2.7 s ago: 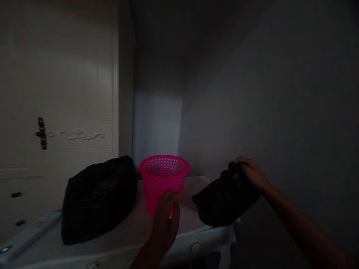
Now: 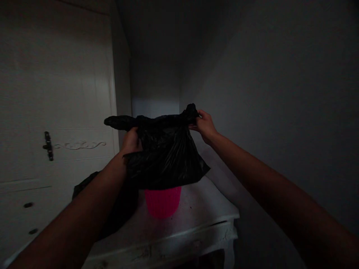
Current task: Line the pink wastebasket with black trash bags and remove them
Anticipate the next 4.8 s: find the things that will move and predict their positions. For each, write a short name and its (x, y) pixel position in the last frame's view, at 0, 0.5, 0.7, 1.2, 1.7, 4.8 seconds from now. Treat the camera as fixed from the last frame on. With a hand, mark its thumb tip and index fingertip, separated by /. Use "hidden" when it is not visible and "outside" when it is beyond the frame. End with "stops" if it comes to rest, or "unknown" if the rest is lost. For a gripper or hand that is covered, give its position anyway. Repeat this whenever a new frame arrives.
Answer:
small black trash bag: (164, 152) (158, 151) (159, 163) (157, 167) (160, 181) (165, 196)
left hand: (143, 125)/(147, 124) (147, 137)/(150, 136) (148, 144)/(145, 145) (104, 163)/(105, 164) (119, 179)/(110, 178) unknown
right hand: (191, 115)/(189, 115) (175, 131)/(175, 132) (173, 151)/(171, 150) (179, 159)/(176, 157) (186, 172)/(184, 163) (189, 203)/(185, 202)

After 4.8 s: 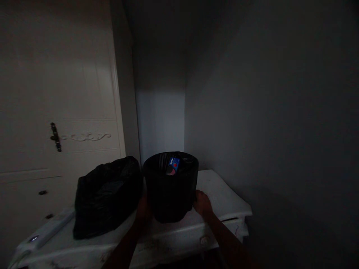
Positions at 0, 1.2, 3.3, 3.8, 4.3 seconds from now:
right hand: (195, 197)/(191, 195) (195, 197)/(191, 194) (195, 198)/(191, 194) (195, 195)/(191, 187) (205, 183)/(196, 184)

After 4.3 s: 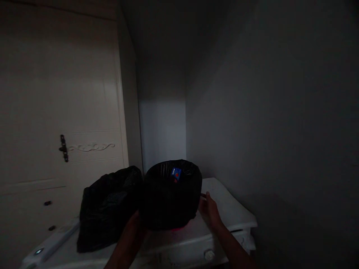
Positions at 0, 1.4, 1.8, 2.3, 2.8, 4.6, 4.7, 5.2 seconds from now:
small black trash bag: (171, 197) (174, 175) (178, 172) (172, 172) (178, 168) (182, 172) (182, 173) (183, 169)
left hand: (143, 210)/(148, 207) (157, 182)/(157, 166) (158, 183)/(164, 178) (166, 183)/(169, 186) unknown
right hand: (208, 192)/(199, 193) (184, 173)/(178, 164) (198, 157)/(200, 155) (163, 151)/(156, 152) (209, 166)/(212, 167) (204, 166)/(202, 164) (204, 160)/(202, 158) (188, 164)/(184, 157)

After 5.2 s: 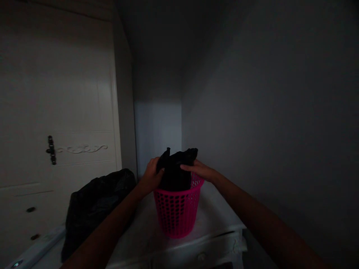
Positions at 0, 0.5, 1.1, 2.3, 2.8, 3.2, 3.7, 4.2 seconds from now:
small black trash bag: (177, 172) (171, 175) (172, 176) (167, 180) (170, 180) (167, 185) (195, 138) (212, 180)
left hand: (165, 167)/(164, 159) (151, 150)/(163, 161) (166, 154)/(167, 159) (164, 155)/(166, 161) (140, 166)/(141, 173) (166, 226)/(154, 198) (168, 225)/(152, 198) (167, 222)/(152, 197)
right hand: (182, 166)/(178, 160) (167, 151)/(167, 159) (165, 155)/(166, 159) (168, 174)/(160, 168) (186, 178)/(188, 179) (168, 192)/(166, 186) (211, 128)/(214, 129) (216, 170)/(217, 167)

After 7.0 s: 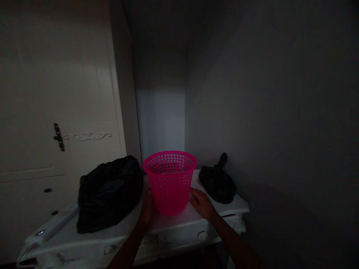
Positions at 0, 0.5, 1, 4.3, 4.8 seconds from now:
large black trash bag: (109, 194) (109, 194) (109, 194) (174, 146) (163, 160)

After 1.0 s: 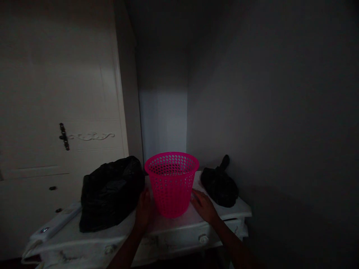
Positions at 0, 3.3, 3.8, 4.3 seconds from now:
large black trash bag: (111, 193) (176, 148) (165, 161) (168, 168)

